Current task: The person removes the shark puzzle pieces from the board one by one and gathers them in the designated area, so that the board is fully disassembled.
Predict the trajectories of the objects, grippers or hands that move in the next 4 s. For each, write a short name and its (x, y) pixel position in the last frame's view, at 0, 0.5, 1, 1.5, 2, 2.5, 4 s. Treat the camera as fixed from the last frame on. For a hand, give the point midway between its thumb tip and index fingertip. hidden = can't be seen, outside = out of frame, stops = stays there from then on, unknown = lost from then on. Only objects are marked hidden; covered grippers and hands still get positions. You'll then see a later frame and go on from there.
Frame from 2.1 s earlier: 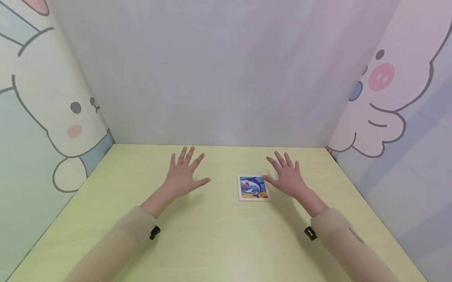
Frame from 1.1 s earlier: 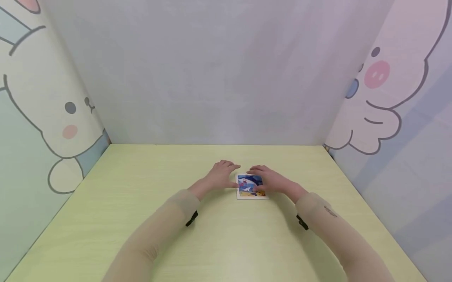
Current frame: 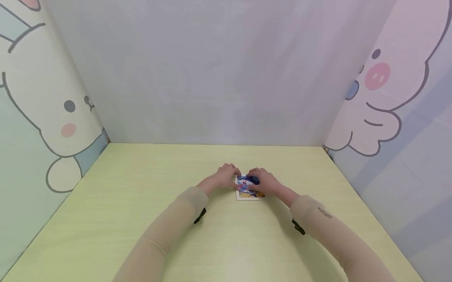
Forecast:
blue and white corner puzzle piece: (242, 179) (242, 179) (242, 178) (236, 172) (216, 168) (200, 171) hidden
left hand: (241, 184) (241, 183) (240, 180) (234, 171) (213, 166) (196, 170) (222, 169)

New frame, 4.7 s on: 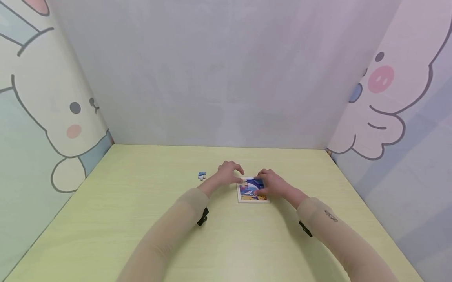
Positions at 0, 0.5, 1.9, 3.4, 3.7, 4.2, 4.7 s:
dark blue edge puzzle piece: (251, 182) (251, 182) (252, 181) (239, 174) (231, 170) (220, 172) (216, 174)
left hand: (244, 179) (246, 186) (248, 182) (235, 174) (226, 170) (215, 172) (212, 174)

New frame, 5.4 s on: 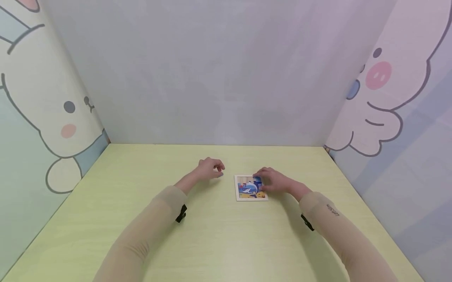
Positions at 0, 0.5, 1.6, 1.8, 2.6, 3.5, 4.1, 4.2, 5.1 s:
light blue corner puzzle piece: (258, 180) (258, 180) (258, 180) (258, 180) (258, 180) (258, 178) (258, 177) (257, 177) (235, 173)
left hand: (223, 173) (240, 175) (255, 186) (255, 186) (256, 185) (255, 184) (254, 176) (254, 175) (234, 170)

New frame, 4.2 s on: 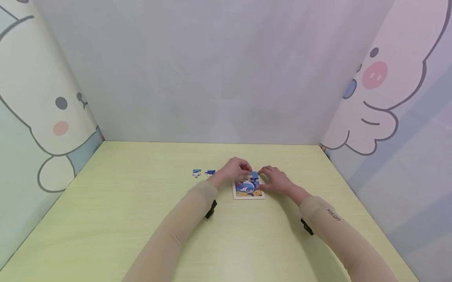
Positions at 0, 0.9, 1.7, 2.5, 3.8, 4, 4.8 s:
light blue corner puzzle piece: (254, 175) (233, 171) (224, 173) hidden hidden hidden hidden
left hand: (251, 174) (232, 169) (224, 170) (236, 185) stops
right hand: (258, 182) (258, 182) (258, 181) (258, 182) (254, 186) (251, 187) (248, 191)

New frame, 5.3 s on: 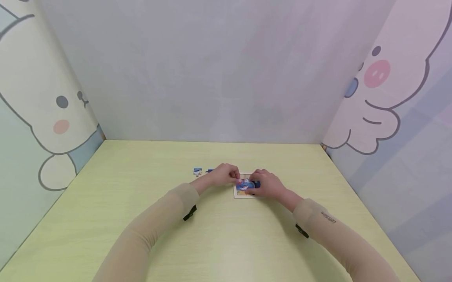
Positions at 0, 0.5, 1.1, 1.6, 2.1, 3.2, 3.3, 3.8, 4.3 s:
purple and blue edge puzzle piece: (240, 183) (236, 178) (218, 172) (201, 180) (197, 184) stops
left hand: (239, 182) (234, 177) (214, 172) (197, 179) (193, 183) (226, 174) (230, 175) (246, 180) (248, 184)

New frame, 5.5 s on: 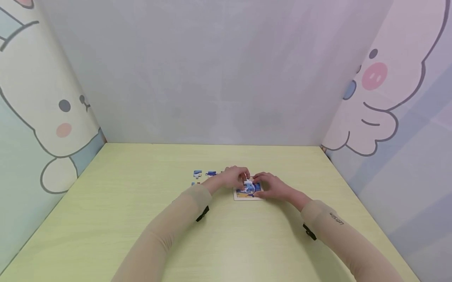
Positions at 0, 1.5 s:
white and blue center puzzle piece: (249, 184) (230, 178)
left hand: (248, 185) (229, 177)

